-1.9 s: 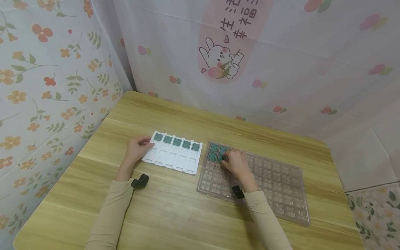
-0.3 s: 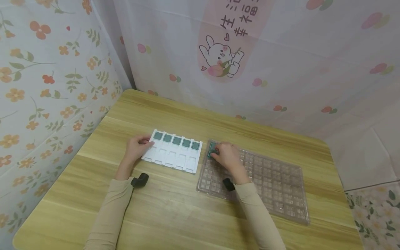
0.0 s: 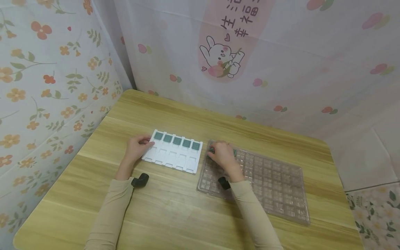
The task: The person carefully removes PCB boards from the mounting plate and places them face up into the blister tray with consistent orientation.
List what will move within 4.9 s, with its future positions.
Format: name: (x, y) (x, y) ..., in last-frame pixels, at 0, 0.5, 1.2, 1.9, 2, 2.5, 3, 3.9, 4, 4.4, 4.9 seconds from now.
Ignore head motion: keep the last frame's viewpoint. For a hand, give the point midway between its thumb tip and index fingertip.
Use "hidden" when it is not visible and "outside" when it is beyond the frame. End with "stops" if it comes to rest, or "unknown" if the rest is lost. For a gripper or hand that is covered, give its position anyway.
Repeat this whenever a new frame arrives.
small green square PCB: (196, 146) (196, 146) (196, 145) (195, 145) (195, 146) (195, 146) (196, 145) (201, 146) (202, 147) (208, 148) (216, 151)
right hand: (211, 152) (203, 148) (198, 146) (198, 147) (198, 147) (199, 147) (199, 147) (204, 148) (205, 149) (210, 149) (218, 152)

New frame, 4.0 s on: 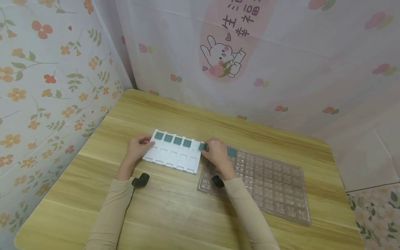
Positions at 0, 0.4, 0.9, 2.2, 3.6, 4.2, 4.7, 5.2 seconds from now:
small green square PCB: (202, 147) (209, 148) (217, 150) (230, 160) stops
right hand: (206, 149) (211, 149) (219, 152) (235, 162) stops

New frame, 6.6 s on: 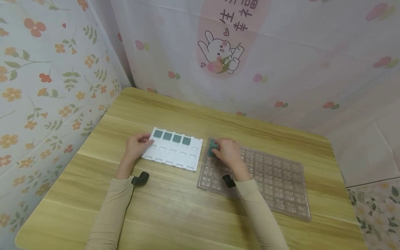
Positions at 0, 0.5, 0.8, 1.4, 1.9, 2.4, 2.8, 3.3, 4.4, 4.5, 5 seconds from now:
small green square PCB: (186, 141) (186, 141) (186, 141) (186, 141) (186, 140) (187, 140) (187, 140) (187, 140) (195, 141) (196, 141) (202, 144)
right hand: (215, 147) (203, 143) (197, 141) (191, 139) (189, 140) (189, 141) (189, 141) (189, 141) (197, 142) (198, 142) (205, 144)

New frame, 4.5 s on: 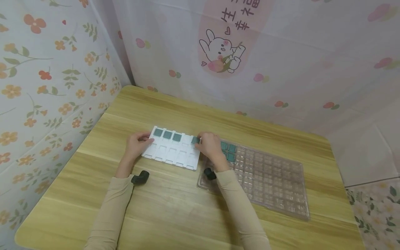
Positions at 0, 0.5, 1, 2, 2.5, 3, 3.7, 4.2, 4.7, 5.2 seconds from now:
small green square PCB: (196, 140) (202, 143) (209, 149) (212, 157) stops
right hand: (198, 141) (205, 144) (211, 151) (215, 159) (215, 160) (214, 161) (214, 161) (214, 161) (214, 161) (212, 157)

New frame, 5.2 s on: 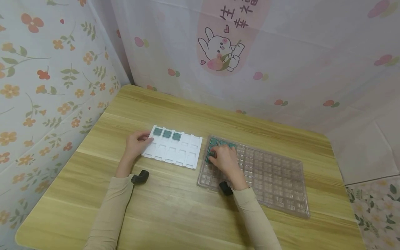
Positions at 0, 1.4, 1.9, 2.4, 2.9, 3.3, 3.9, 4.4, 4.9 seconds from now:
right hand: (212, 156) (185, 140) (180, 138) (178, 136) (179, 138) stops

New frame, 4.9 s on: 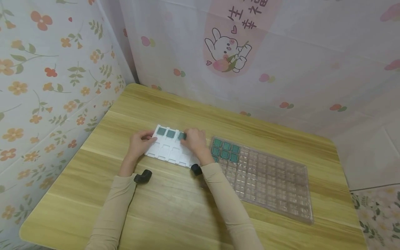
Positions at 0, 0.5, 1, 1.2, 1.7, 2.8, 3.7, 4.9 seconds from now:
small green square PCB: (182, 136) (187, 137) (192, 140) (195, 142) (203, 147) (219, 160) (224, 162) (223, 163)
right hand: (185, 138) (189, 138) (195, 142) (198, 144) (206, 149) (222, 161) (226, 165) (226, 165)

